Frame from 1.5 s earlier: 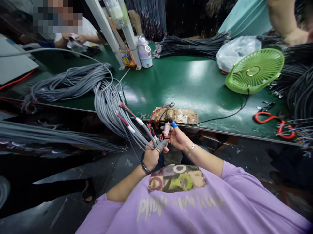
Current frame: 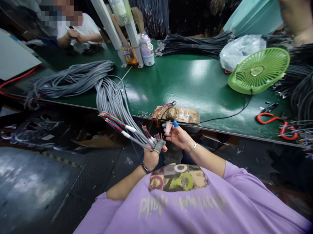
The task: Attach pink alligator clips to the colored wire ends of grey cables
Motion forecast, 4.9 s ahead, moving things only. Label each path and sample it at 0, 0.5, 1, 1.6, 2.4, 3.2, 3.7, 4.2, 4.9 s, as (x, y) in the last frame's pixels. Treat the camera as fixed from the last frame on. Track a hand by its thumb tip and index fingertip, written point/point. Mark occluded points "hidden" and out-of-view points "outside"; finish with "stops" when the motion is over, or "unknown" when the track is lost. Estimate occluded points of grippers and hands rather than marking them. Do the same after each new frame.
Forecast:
bundle of grey cables: (111, 101) (110, 103) (111, 103) (111, 102) (103, 115) (106, 113) (107, 108) (110, 104) (110, 103)
single grey cable: hidden hidden hidden hidden hidden (153, 152) (165, 146) (167, 140) (162, 141)
left hand: (163, 140)/(164, 145) (164, 137)/(164, 142) (166, 139)/(165, 143) (164, 142)/(165, 147) (164, 162)/(165, 161) (131, 156)/(141, 157) (165, 148)/(165, 145) (164, 146)/(164, 148) (164, 145)/(164, 149)
right hand: (172, 121)/(166, 127) (170, 121)/(166, 127) (169, 121)/(165, 125) (175, 122)/(168, 129) (157, 162)/(157, 160) (168, 150)/(167, 149) (165, 152)/(167, 151) (166, 144)/(167, 144) (162, 143)/(166, 144)

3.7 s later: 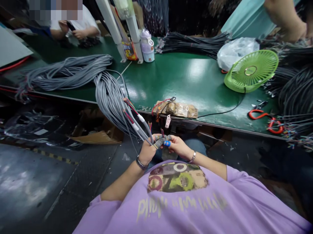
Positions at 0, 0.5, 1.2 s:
right hand: (164, 143)/(166, 143) (166, 136)/(166, 137) (162, 135)/(165, 137)

